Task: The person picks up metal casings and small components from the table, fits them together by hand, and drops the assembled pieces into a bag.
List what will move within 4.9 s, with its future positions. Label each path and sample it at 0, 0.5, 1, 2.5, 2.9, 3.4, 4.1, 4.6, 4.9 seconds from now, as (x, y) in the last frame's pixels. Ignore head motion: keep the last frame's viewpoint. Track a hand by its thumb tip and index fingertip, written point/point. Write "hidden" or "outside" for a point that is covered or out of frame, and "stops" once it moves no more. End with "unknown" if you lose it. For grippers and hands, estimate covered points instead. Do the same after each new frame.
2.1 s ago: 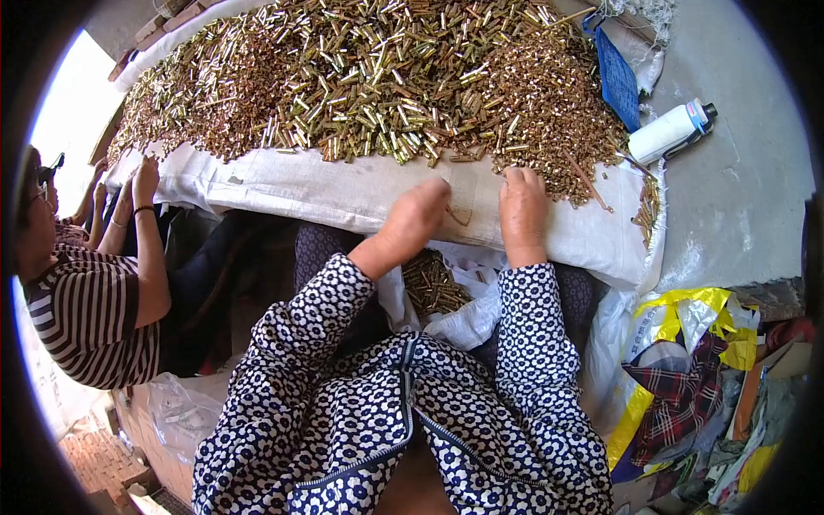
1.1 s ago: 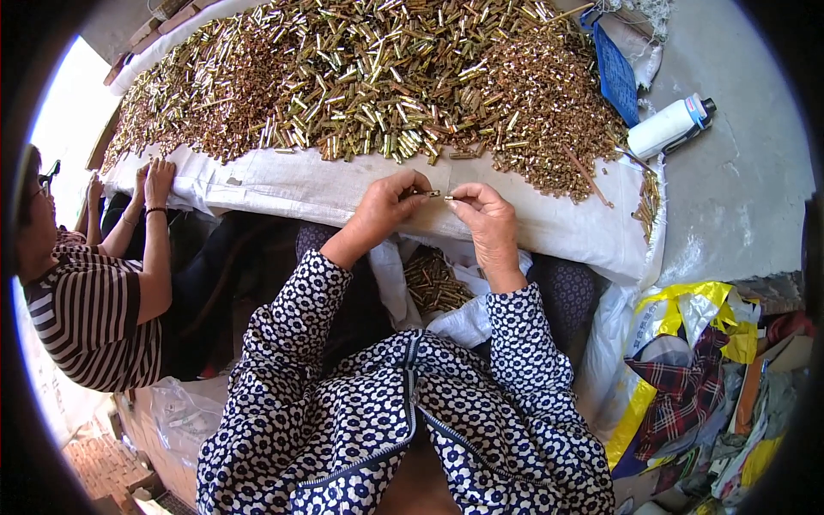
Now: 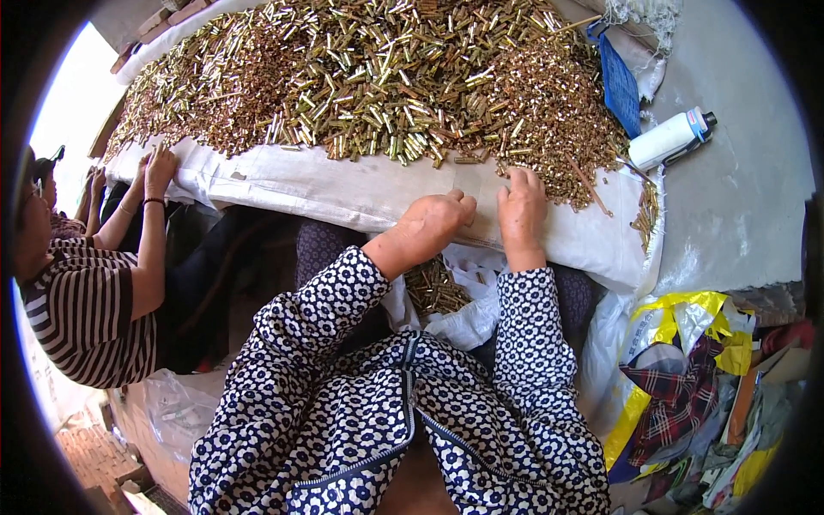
brass casing: hidden hidden hidden hidden (447, 165) (434, 185) (431, 198) (438, 200) hidden
left hand: (455, 221)/(462, 213) (432, 156)/(435, 154) (420, 180)/(422, 181) (443, 181)/(440, 171) (432, 173)/(431, 171) (430, 190)/(427, 182) (424, 203)/(424, 198) (428, 200)/(429, 198) (441, 219)/(450, 210)
right hand: (505, 184)/(508, 173) (504, 178)/(506, 174) (459, 205)/(458, 198) (492, 183)/(491, 176) (492, 182)/(491, 180) (487, 186)/(483, 179) (448, 202)/(449, 194) (451, 207)/(454, 203) (473, 214)/(472, 204)

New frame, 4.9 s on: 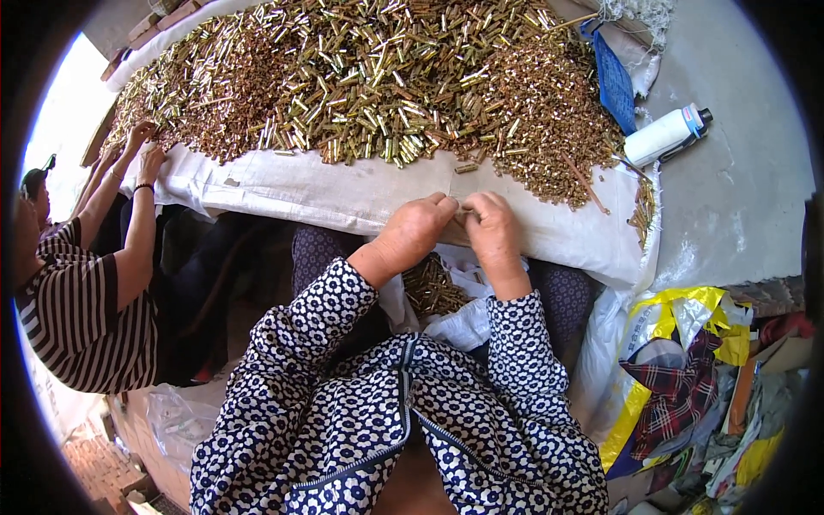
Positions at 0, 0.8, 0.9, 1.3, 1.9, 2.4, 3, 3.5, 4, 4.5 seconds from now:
left hand: (438, 222)/(447, 212) (392, 149)/(387, 142) (394, 156)/(388, 149) (400, 164)/(398, 144) (409, 188)/(410, 188) (413, 193)/(416, 192) (423, 195)/(426, 194) (444, 220)/(454, 213) (392, 147)/(395, 145) (404, 166)/(405, 157)
right hand: (470, 215)/(468, 205) (491, 178)/(489, 175) (491, 179)/(491, 176) (473, 190)/(471, 186) (438, 212)/(438, 205) (440, 214)/(441, 207) (448, 213)/(448, 204) (513, 200)/(516, 188) (505, 189)/(505, 179) (491, 195)/(490, 189)

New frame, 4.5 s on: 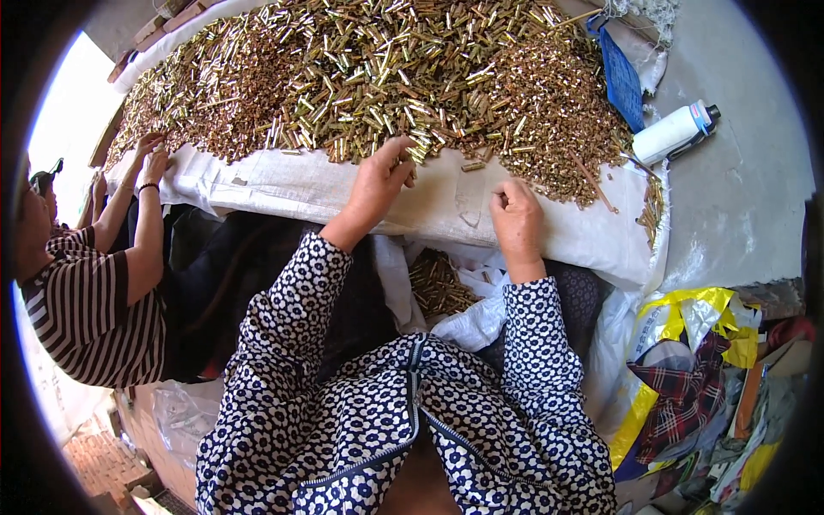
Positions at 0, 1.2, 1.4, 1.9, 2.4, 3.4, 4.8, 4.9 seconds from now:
left hand: (409, 165)/(411, 155) (450, 213)/(450, 204) (453, 217)/(456, 208) (420, 181)/(423, 172) (402, 166)/(407, 160) (426, 211)/(427, 205) (407, 155)/(411, 153) (411, 155)/(412, 155)
right hand: (497, 193)/(496, 188) (466, 217)/(467, 212) (517, 201)/(518, 190) (521, 197)/(519, 188) (470, 206)/(468, 198) (453, 215)/(450, 204) (525, 186)/(522, 178) (520, 186)/(520, 178)

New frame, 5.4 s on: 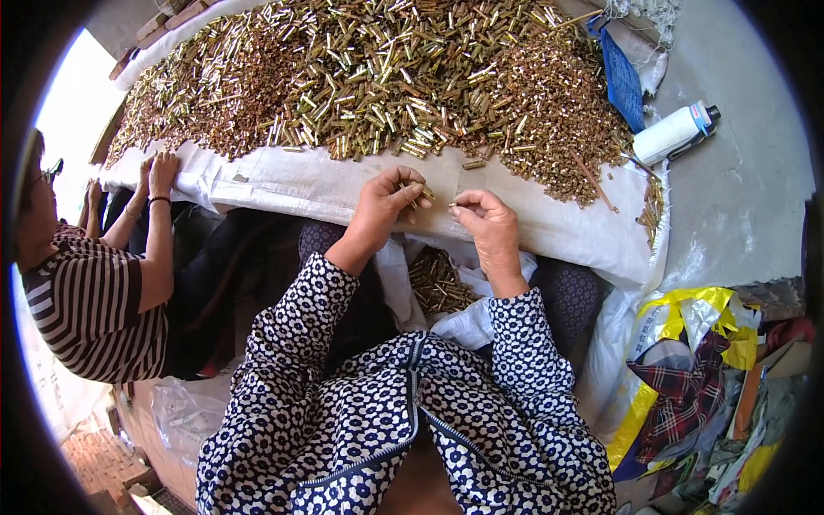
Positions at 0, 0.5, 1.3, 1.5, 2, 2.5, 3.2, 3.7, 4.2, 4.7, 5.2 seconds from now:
brass casing: hidden hidden hidden hidden hidden (422, 172) (426, 195) (432, 203) hidden hidden hidden
left hand: (419, 184)/(422, 182) (422, 189)/(426, 190) (455, 212)/(455, 206) (452, 224)/(449, 218) (410, 158)/(415, 152) (411, 175)/(414, 166) (425, 201)/(423, 193) (430, 208)/(429, 203) (445, 218)/(446, 211) (447, 218)/(454, 209) (409, 155)/(413, 151)
right hand: (453, 210)/(455, 201) (450, 210)/(451, 201) (512, 201)/(513, 188) (547, 197)/(550, 187) (541, 198)/(541, 189) (500, 199)/(500, 195) (468, 210)/(470, 201) unknown

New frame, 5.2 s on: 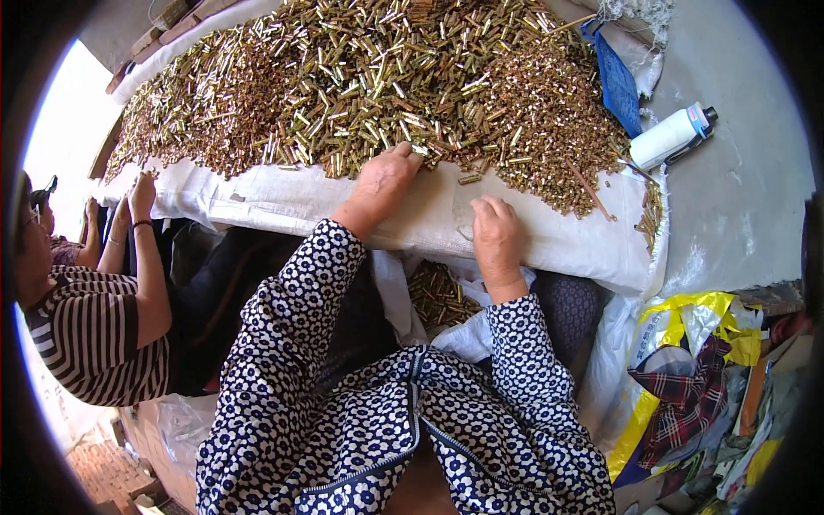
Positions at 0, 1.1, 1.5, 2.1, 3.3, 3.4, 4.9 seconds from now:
handful of assembled brass casings: hidden hidden hidden (444, 231) (426, 234) (427, 235) hidden
left hand: (404, 169)/(409, 166) (425, 228)/(424, 221) (428, 221)/(428, 218) (449, 220)/(451, 222) (414, 214)/(423, 208) (415, 214)/(425, 209) (427, 268)/(439, 263)
right hand: (477, 210)/(475, 202) (447, 229)/(447, 218) (447, 228)/(450, 220) (517, 199)/(523, 182) (444, 240)/(436, 222) (441, 243)/(432, 225) (488, 235)/(492, 220)

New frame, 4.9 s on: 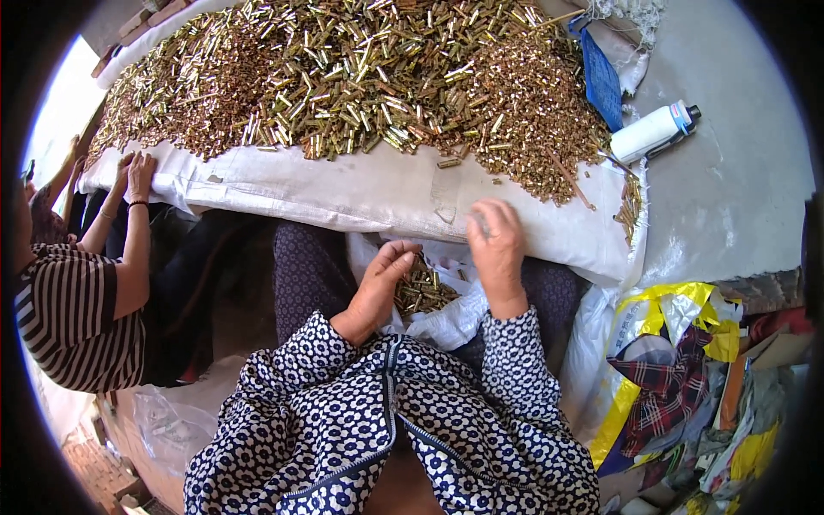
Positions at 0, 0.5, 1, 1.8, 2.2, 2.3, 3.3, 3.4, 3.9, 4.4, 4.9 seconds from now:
brass casing: hidden hidden (394, 162) (416, 209) (421, 205) (423, 205) hidden hidden hidden hidden hidden
brass casing: (449, 162) (449, 162) (449, 162) (449, 162) (449, 162) (449, 162) (449, 162) (449, 162) (445, 170) (431, 182) (425, 183)
thin copper-colored stick: (572, 182) (572, 182) (572, 182) (572, 182) (572, 182) (572, 182) (572, 182) (572, 182) (572, 182) (572, 182) (573, 158)
left hand: (407, 254)/(420, 249) (388, 181)/(390, 169) (388, 167)/(388, 161) (404, 200)/(410, 200) (409, 197)/(415, 198) (412, 196)/(417, 196) (442, 213)/(443, 205) (440, 201)/(441, 193) (442, 174)/(443, 166) (428, 187)/(432, 183) (425, 190)/(429, 185)
right hand: (470, 222)/(475, 207) (498, 191)/(496, 183) (475, 202)/(473, 195) (429, 217)/(429, 209) (434, 214)/(433, 207) (436, 214)/(434, 205) (501, 202)/(506, 188) (510, 196)/(516, 180) (501, 189)/(501, 176) (566, 188)/(577, 183) (615, 178)/(606, 169)

